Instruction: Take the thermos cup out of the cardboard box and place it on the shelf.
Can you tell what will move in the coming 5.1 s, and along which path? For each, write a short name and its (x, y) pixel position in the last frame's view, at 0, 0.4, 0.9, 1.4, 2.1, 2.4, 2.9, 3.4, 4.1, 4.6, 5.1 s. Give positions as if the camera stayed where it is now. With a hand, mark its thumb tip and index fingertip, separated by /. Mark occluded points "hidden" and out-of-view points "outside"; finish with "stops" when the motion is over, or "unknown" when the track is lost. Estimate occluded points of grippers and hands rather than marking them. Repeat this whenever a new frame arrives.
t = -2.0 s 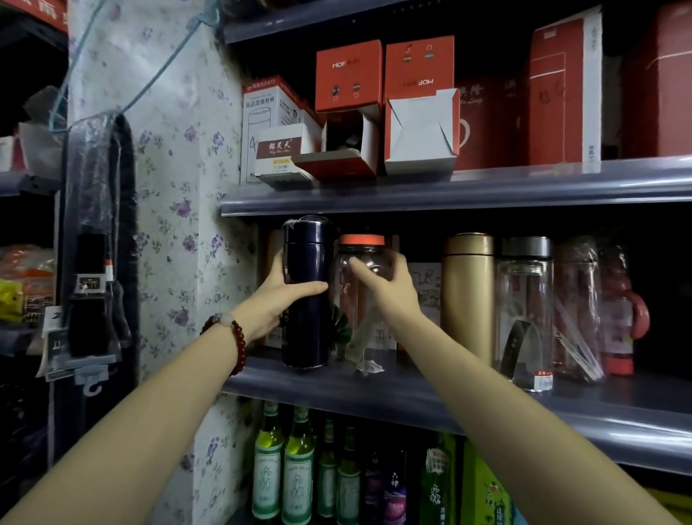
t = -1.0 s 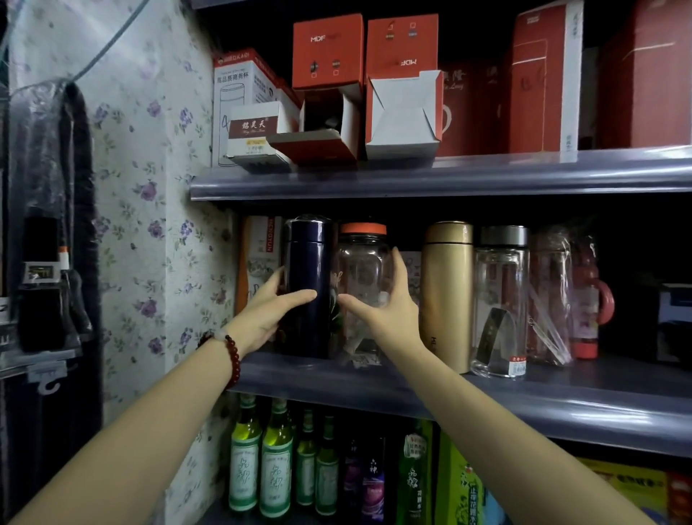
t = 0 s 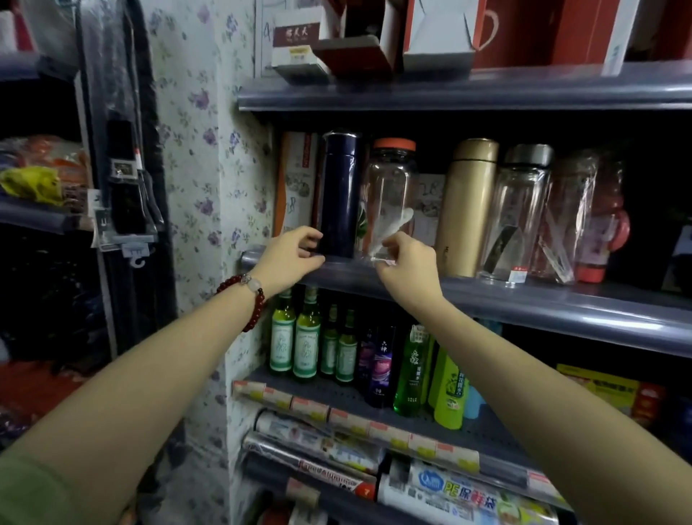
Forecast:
left hand: (325, 257)/(323, 234) (290, 332)/(288, 314) outside outside outside outside outside outside outside outside outside
right hand: (380, 260)/(384, 242) (329, 328)/(324, 319) outside outside outside outside outside outside outside outside outside/(146, 495)

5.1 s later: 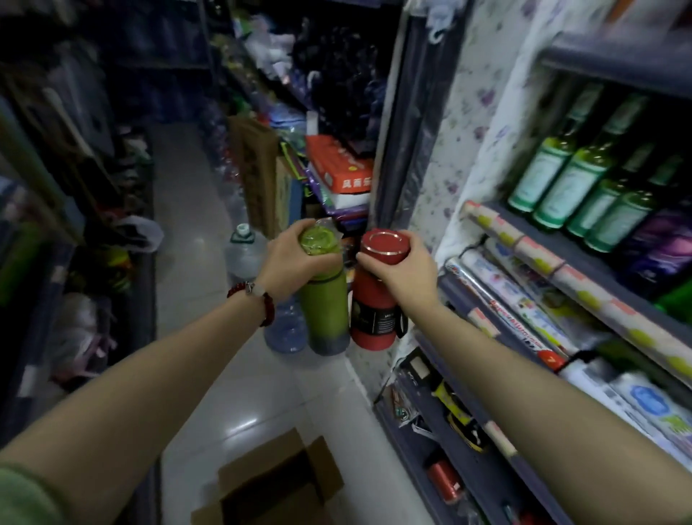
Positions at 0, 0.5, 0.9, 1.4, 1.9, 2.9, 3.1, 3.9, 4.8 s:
green sport thermos: (324, 292) (437, 245) outside outside hidden hidden hidden hidden hidden
red thermos with black label: (377, 292) (511, 269) outside hidden hidden hidden hidden hidden hidden
left hand: (347, 261)/(320, 223) (502, 182)/(486, 139) outside unknown
right hand: (357, 255)/(390, 235) (509, 187)/(556, 179) outside unknown

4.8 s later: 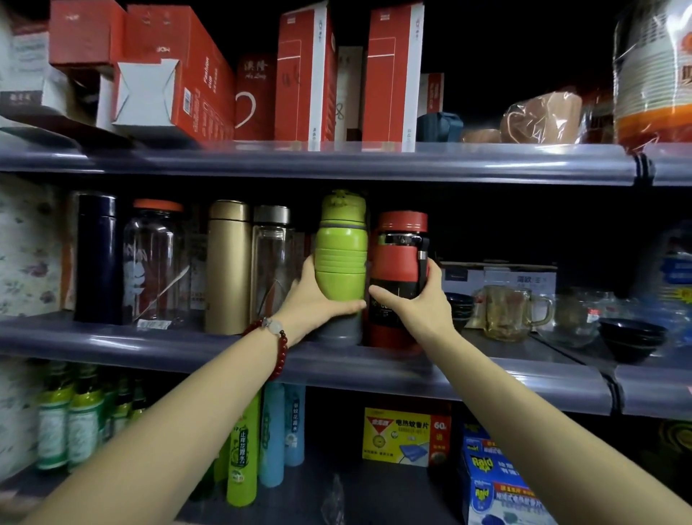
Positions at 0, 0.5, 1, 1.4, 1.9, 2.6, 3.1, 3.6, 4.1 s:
left hand: (370, 304)/(329, 254) (361, 307)/(329, 274) (364, 314)/(331, 278) (344, 323)/(327, 279) (350, 330)/(333, 279) (348, 332)/(338, 280) (353, 341)/(345, 297) (320, 331)/(306, 299) (204, 291)/(196, 257)
right hand: (371, 289)/(417, 255) (364, 289)/(412, 271) (362, 303)/(392, 285) (372, 317)/(394, 288) (369, 319)/(398, 288) (375, 320)/(401, 289) (368, 318)/(402, 295) (370, 302)/(431, 270) (244, 304)/(274, 268)

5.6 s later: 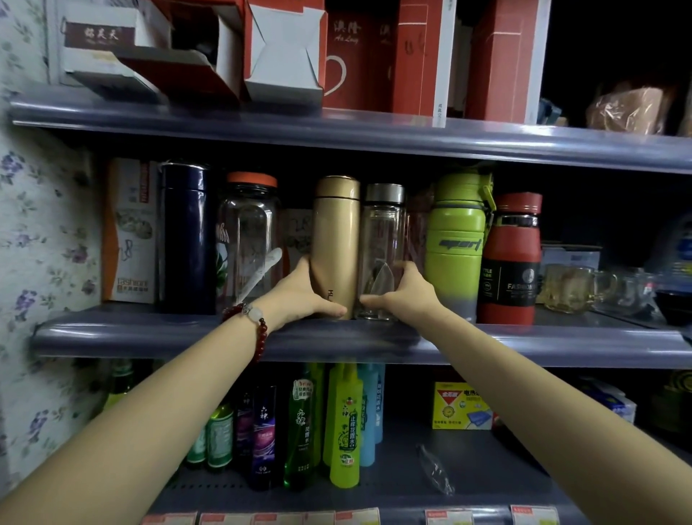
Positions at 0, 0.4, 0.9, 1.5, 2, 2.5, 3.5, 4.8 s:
left hand: (352, 315)/(318, 262) (353, 302)/(313, 256) (351, 304)/(313, 260) (348, 308)/(314, 262) (356, 307)/(318, 256) (355, 313)/(310, 281) (168, 293)/(157, 281) (215, 292)/(185, 260)
right hand: (358, 295)/(394, 267) (362, 284)/(385, 272) (348, 284)/(385, 272) (352, 292)/(387, 268) (369, 295)/(400, 265) (373, 299)/(400, 281) (253, 296)/(274, 278) (222, 285)/(283, 260)

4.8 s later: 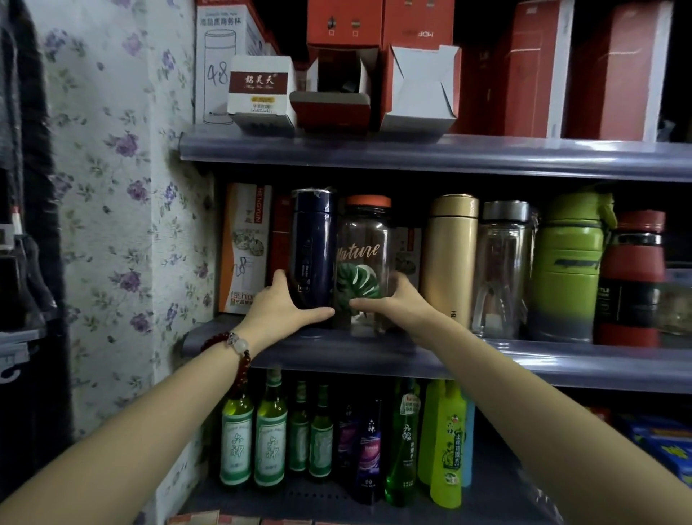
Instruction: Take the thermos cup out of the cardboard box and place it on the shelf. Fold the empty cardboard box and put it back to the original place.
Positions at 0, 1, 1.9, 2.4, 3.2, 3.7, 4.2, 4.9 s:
left hand: (334, 308)/(298, 277) (345, 311)/(311, 276) (320, 327)/(295, 321) (249, 395)/(231, 394) unknown
right hand: (343, 302)/(384, 277) (353, 302)/(397, 282) (378, 332)/(386, 319) (324, 385)/(319, 371) outside unknown

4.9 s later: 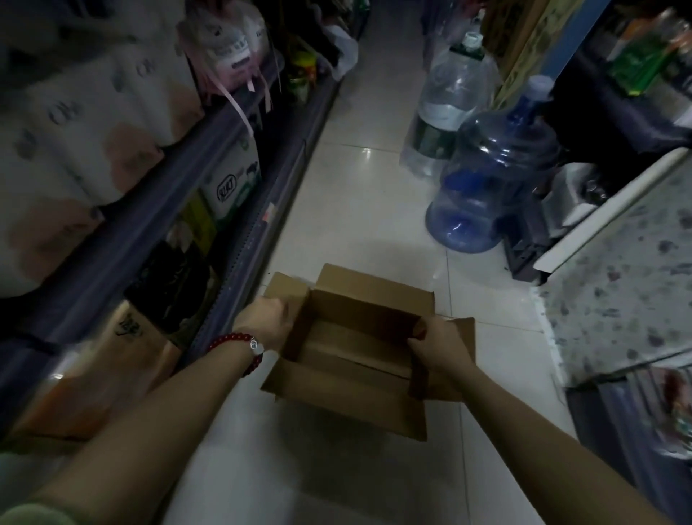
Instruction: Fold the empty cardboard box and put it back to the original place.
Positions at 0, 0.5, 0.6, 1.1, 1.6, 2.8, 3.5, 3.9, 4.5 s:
brown cardboard box: (357, 349) (357, 349) (356, 349) (358, 352) (370, 352) (361, 353) (356, 366) (352, 367) (362, 358)
left hand: (289, 314)/(284, 317) (285, 316)/(268, 295) (286, 308)/(266, 290) (312, 307)/(312, 291) (340, 343)/(341, 328) (341, 351)/(338, 336) (320, 353)/(320, 341) (299, 393)/(297, 345) (321, 303)/(319, 295)
right hand: (410, 337)/(411, 339) (422, 344)/(424, 344) (433, 341)/(437, 333) (439, 353)/(460, 328) (431, 335)/(440, 326) (400, 326)/(442, 284) (407, 350)/(417, 329) (410, 349)/(416, 334) (425, 329)/(416, 346)

